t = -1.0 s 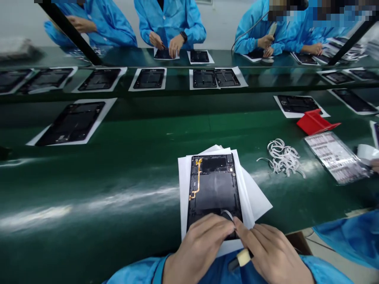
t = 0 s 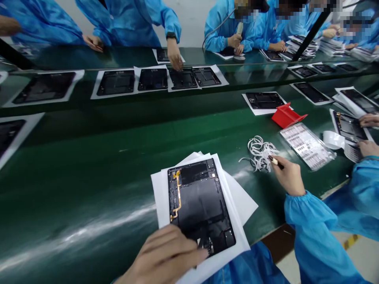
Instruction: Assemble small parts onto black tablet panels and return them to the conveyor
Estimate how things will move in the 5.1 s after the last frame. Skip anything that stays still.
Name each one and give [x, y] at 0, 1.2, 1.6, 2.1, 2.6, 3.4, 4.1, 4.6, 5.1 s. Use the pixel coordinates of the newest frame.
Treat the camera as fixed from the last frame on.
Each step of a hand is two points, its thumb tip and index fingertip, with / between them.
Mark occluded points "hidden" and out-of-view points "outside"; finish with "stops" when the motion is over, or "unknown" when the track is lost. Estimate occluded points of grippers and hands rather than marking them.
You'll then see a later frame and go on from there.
black tablet panel on white sheet: [198, 209] [198, 209] [198, 209] [198, 209] [198, 210] [160, 164] [126, 123] stops
black tweezers with cream tape: [275, 162] [220, 217] [225, 220] [213, 194] [222, 194] [232, 182] [239, 180] [233, 190] [206, 278]
left hand: [187, 250]/[204, 248] [202, 185]/[199, 186] [202, 185]/[201, 180] [158, 222]/[155, 220] [167, 238]/[167, 247] unknown
right hand: [273, 162]/[271, 158] [226, 212]/[210, 200] [228, 213]/[212, 198] [219, 190]/[199, 184] [221, 188]/[210, 179] [229, 177]/[220, 171] [225, 178]/[223, 180] [226, 189]/[215, 187] [203, 256]/[187, 246]

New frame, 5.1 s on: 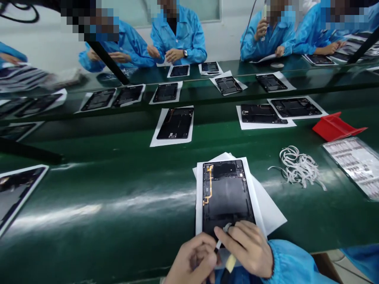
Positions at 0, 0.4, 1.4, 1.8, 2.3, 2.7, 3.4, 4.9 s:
black tablet panel on white sheet: [295, 107] [295, 107] [295, 107] [295, 107] [295, 107] [295, 107] [295, 107] [252, 109]
black tweezers with cream tape: [231, 263] [251, 268] [308, 178] [251, 216] [246, 215] [247, 215] [239, 198] [271, 116]
white backing strip: [222, 237] [235, 228] [295, 172] hidden hidden hidden hidden hidden
left hand: [213, 254]/[216, 254] [231, 239]/[240, 245] unknown
right hand: [230, 243]/[216, 230] [247, 247]/[235, 233] [307, 177]/[304, 173] [253, 205]/[244, 196] [250, 208]/[236, 194] [251, 208]/[237, 193] [244, 192]/[226, 180] [266, 120]/[270, 119]

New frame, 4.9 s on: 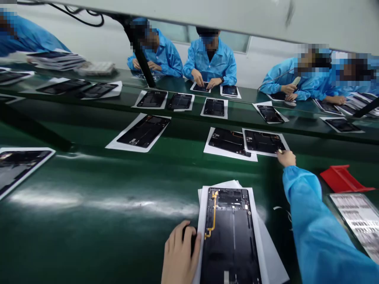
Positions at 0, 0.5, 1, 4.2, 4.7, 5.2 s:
black tablet panel on white sheet: [264, 142] [258, 126] [250, 106] hidden hidden hidden
black tweezers with cream tape: [280, 151] [281, 131] [283, 103] [260, 181] [268, 227] [269, 224]

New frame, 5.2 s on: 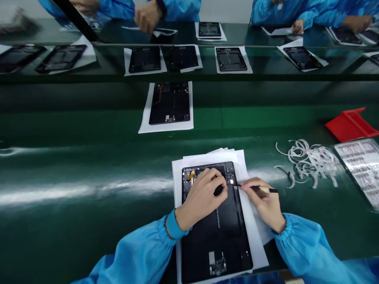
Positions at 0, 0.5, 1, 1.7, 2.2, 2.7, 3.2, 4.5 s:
black tweezers with cream tape: [263, 189] [258, 186] [259, 185] [264, 184] [258, 186] [257, 186] [260, 187] [218, 279]
left hand: [223, 186]/[225, 189] [223, 186]/[224, 189] [222, 186]/[223, 189] [224, 185]/[224, 190] [222, 186]/[223, 190] [223, 186]/[223, 190] [223, 183]/[224, 183] [199, 269]/[198, 271]
right hand: [244, 188]/[243, 190] [239, 186]/[238, 187] [241, 186]/[240, 188] [244, 184]/[246, 185] [239, 186]/[239, 188] [239, 186]/[239, 188] [243, 186]/[242, 188] [218, 253]/[207, 241]

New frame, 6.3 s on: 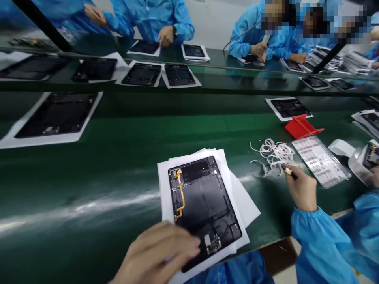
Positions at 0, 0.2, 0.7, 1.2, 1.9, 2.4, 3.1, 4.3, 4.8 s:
black tablet panel on white sheet: [203, 210] [203, 210] [203, 210] [203, 210] [203, 210] [204, 206] [172, 119] [105, 113] [105, 113]
black tweezers with cream tape: [288, 171] [278, 180] [229, 207] [229, 207] [219, 204] [227, 194] [249, 175] [242, 191] [242, 189]
right hand: [287, 169]/[285, 165] [271, 180]/[268, 171] [228, 201]/[218, 193] [227, 202]/[218, 192] [225, 197]/[207, 199] [227, 187]/[216, 182] [245, 167]/[236, 163] [225, 185]/[225, 186] [225, 184]/[225, 184]

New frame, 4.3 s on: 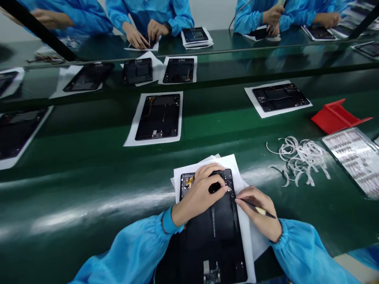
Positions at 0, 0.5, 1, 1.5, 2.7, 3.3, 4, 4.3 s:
black tweezers with cream tape: [259, 210] [259, 207] [262, 204] [257, 195] [260, 195] [249, 208] outside outside
white backing strip: hidden hidden hidden hidden hidden hidden [212, 261] [221, 257]
left hand: [225, 188]/[224, 190] [225, 188]/[224, 190] [221, 191]/[221, 194] [220, 191]/[220, 195] [220, 191]/[223, 191] [209, 203]/[211, 203] [210, 277]/[213, 273] outside/[230, 280]
right hand: [238, 201]/[239, 202] [239, 199]/[239, 200] [239, 195]/[240, 195] [235, 194]/[236, 194] [239, 194]/[242, 195] [237, 204]/[230, 204] [221, 280]/[207, 263] outside/[222, 266]

